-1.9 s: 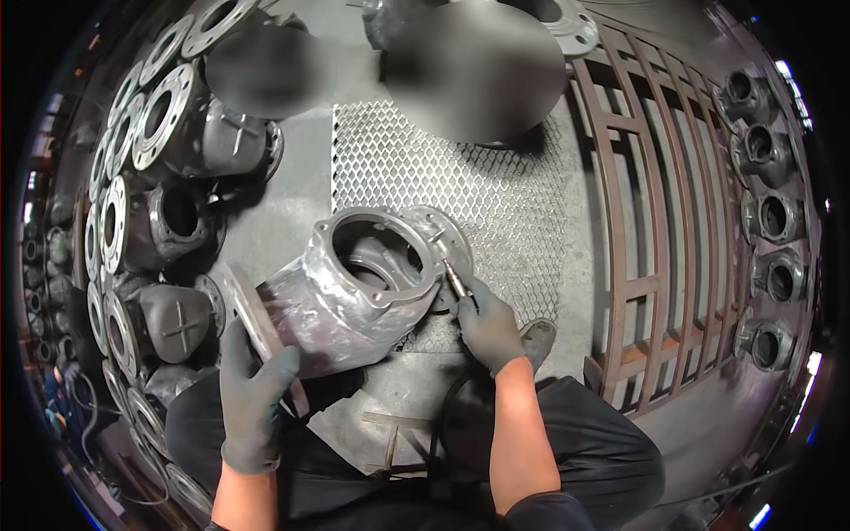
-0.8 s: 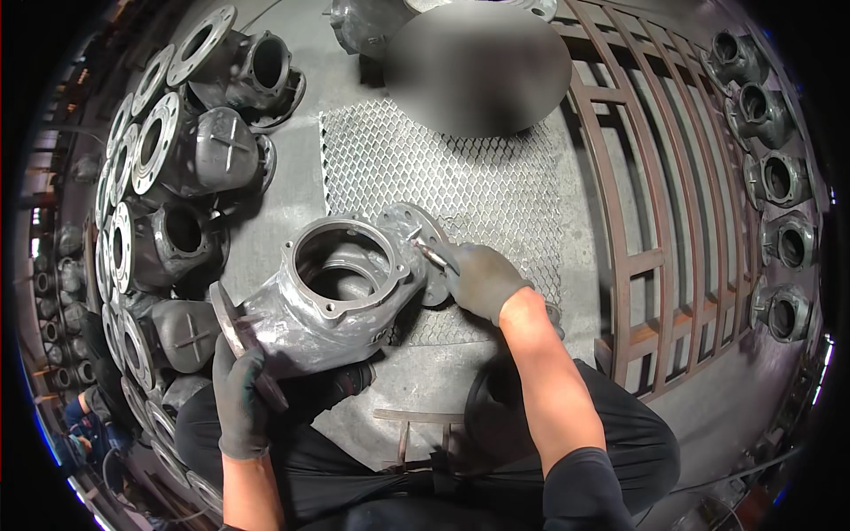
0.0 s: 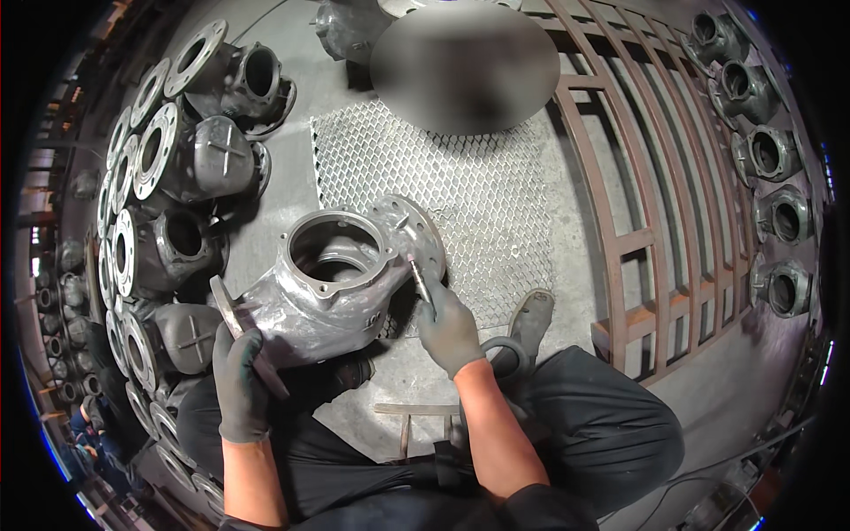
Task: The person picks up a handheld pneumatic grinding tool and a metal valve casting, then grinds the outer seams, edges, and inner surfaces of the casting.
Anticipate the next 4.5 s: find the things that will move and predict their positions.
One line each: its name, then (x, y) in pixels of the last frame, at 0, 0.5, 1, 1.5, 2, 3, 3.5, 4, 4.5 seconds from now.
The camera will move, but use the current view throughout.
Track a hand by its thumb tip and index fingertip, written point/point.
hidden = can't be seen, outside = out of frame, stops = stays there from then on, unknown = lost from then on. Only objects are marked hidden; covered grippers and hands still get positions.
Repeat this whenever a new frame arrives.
gray flanged metal valve casting: (327, 293) (330, 293) (322, 289) (344, 296) (341, 346) (334, 347) (331, 346) (326, 350) (330, 342)
pneumatic grinder with air hose: (422, 285) (426, 288) (437, 289) (480, 287) (456, 329) (422, 303) (411, 300) (417, 316) (400, 324)
left hand: (249, 337)/(253, 315) (250, 330)/(262, 322) (270, 331)/(256, 307) (344, 386)/(308, 330) (320, 394)/(285, 346) (305, 395)/(274, 337) (303, 390)/(271, 337) (303, 388)/(270, 345) (299, 380)/(267, 336)
right hand: (427, 304)/(429, 275) (422, 306)/(431, 275) (437, 309)/(439, 281) (479, 305)/(482, 272) (465, 344)/(460, 315) (436, 313)/(422, 293) (425, 310)/(416, 286) (432, 333)/(415, 303) (412, 339)/(399, 300)

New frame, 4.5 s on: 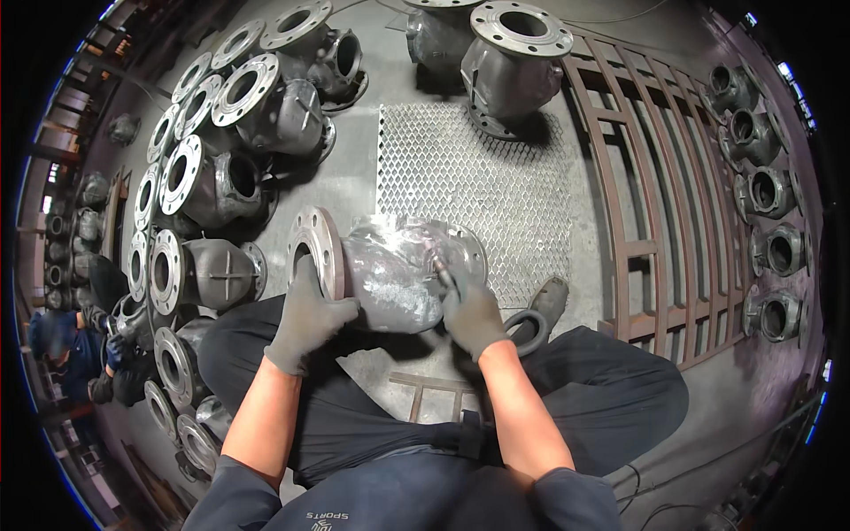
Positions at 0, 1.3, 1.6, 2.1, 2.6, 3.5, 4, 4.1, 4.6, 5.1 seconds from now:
gray flanged metal valve casting: (388, 273) (382, 271) (382, 267) (386, 267) (390, 268) (390, 256) (389, 252) stops
pneumatic grinder with air hose: (445, 276) (441, 261) (403, 289) (406, 291) (470, 284) (465, 286) (452, 282) (456, 282) (452, 275) (446, 276)
left hand: (352, 301)/(326, 262) (354, 294)/(327, 262) (359, 291)/(329, 259) (363, 288)/(331, 257) (355, 285)/(329, 255) (342, 263)/(329, 242) (344, 254)/(330, 236) (343, 250)/(329, 232) (339, 238)/(328, 231) (336, 237)/(327, 232)
right hand: (454, 290)/(447, 256) (451, 278)/(444, 250) (422, 309)/(412, 280) (418, 312)/(417, 287) (477, 302)/(473, 281) (460, 306)/(470, 274) (423, 308)/(460, 267) (427, 304)/(465, 263) (422, 299)/(462, 256) (434, 304)/(453, 257)

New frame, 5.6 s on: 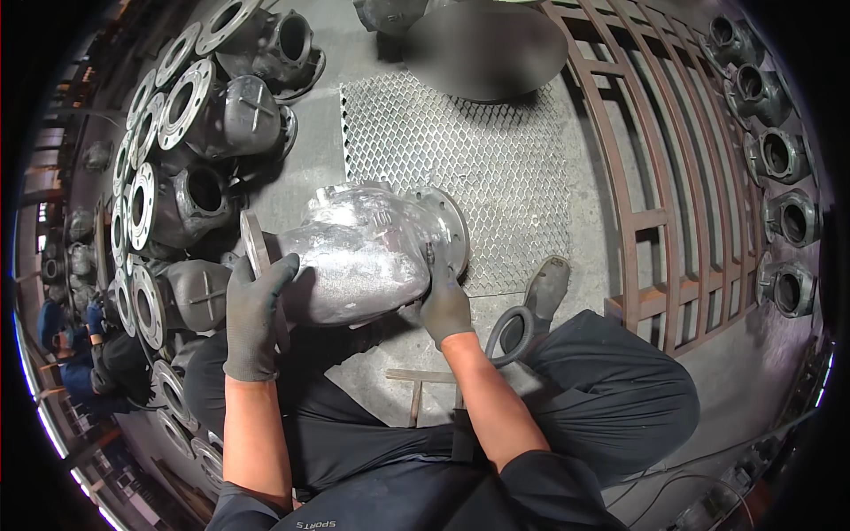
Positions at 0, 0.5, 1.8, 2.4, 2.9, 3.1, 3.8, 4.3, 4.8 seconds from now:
pneumatic grinder with air hose: (432, 263) (428, 254) (419, 247) (417, 238) (418, 271) (425, 273) (424, 276) (436, 289) (442, 303)
left hand: (286, 258)/(285, 252) (286, 262)/(280, 254) (294, 263)/(287, 254) (295, 264)/(288, 252) (295, 257)/(287, 251) (295, 258)/(286, 252) (296, 255)/(286, 246) (293, 245)/(288, 237) (288, 237)/(283, 226)
right hand: (409, 298)/(439, 241) (438, 279)/(440, 236) (451, 260)/(413, 224) (455, 252)/(415, 219) (450, 284)/(421, 253) (453, 293)/(432, 260) (446, 302)/(431, 274) (445, 314)/(437, 270) (446, 325)/(441, 295)

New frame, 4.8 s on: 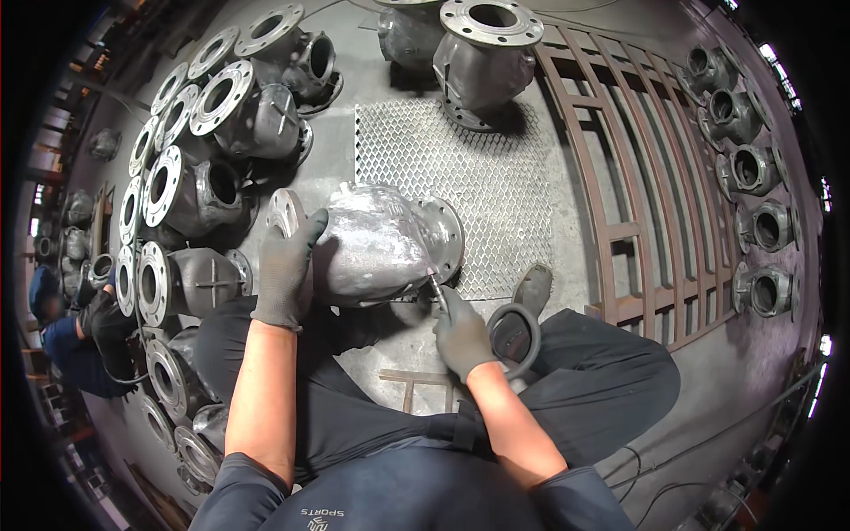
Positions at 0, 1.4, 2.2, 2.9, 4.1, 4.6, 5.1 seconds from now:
gray flanged metal valve casting: (367, 246) (362, 243) (361, 237) (364, 237) (364, 222) (350, 216) (345, 219)
pneumatic grinder with air hose: (441, 296) (437, 270) (407, 272) (393, 284) (456, 264) (444, 228) (440, 252)
left hand: (322, 212)/(311, 209) (298, 204)/(302, 213) (310, 190)/(319, 195) (323, 192)/(324, 190) (335, 166)/(325, 185) (325, 169)/(312, 182) (337, 168)/(316, 182)
right hand: (444, 316)/(440, 289) (438, 290)/(437, 258) (406, 296)/(404, 266) (392, 301)/(389, 289) (463, 268)/(457, 249) (461, 227)/(454, 222) (458, 244)/(452, 241)

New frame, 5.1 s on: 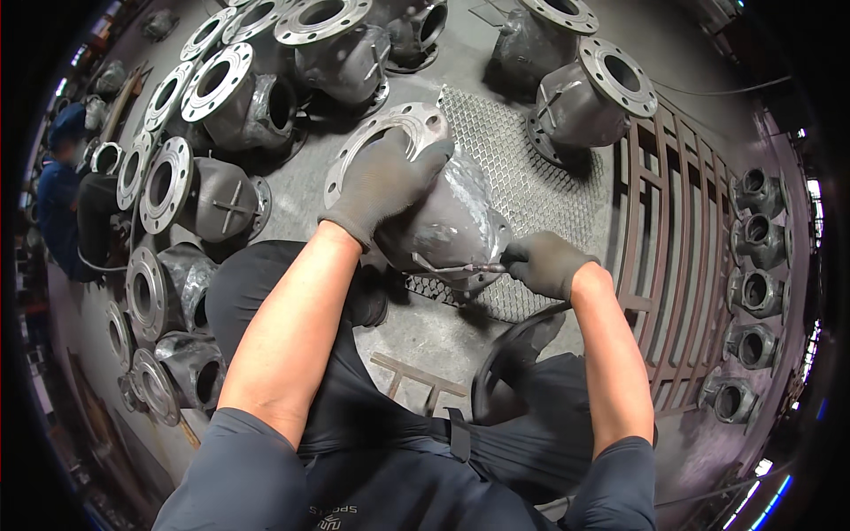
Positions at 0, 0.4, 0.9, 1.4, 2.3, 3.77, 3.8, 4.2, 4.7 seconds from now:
left hand: (445, 149)/(404, 150) (458, 154)/(412, 149) (451, 150)/(407, 147) (453, 152)/(412, 147) (462, 156)/(411, 151) (483, 162)/(433, 159) stops
right hand: (516, 269)/(508, 262) (525, 270)/(518, 265) (521, 281)/(517, 276) (512, 284)/(510, 281) (515, 276)/(511, 272) (496, 292)/(494, 287) (498, 293)/(496, 287) (499, 295)/(499, 288) (501, 291)/(497, 278)

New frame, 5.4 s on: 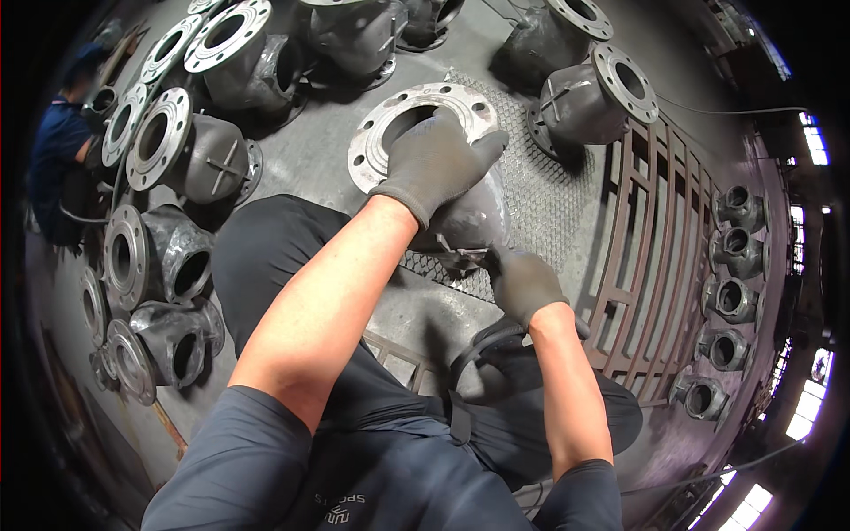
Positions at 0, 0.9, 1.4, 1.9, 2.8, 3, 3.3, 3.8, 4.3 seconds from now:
pneumatic grinder with air hose: (487, 256) (495, 258) (491, 261) (504, 251) (480, 251) (476, 250) (479, 252) (472, 235) (499, 246)
right hand: (501, 273)/(498, 261) (514, 265)/(511, 261) (505, 269)/(503, 262) (524, 252)/(519, 247) (503, 261)/(500, 254) (499, 260)/(495, 251) (498, 257)/(495, 248) (495, 249)/(492, 239) (503, 262)/(501, 251)

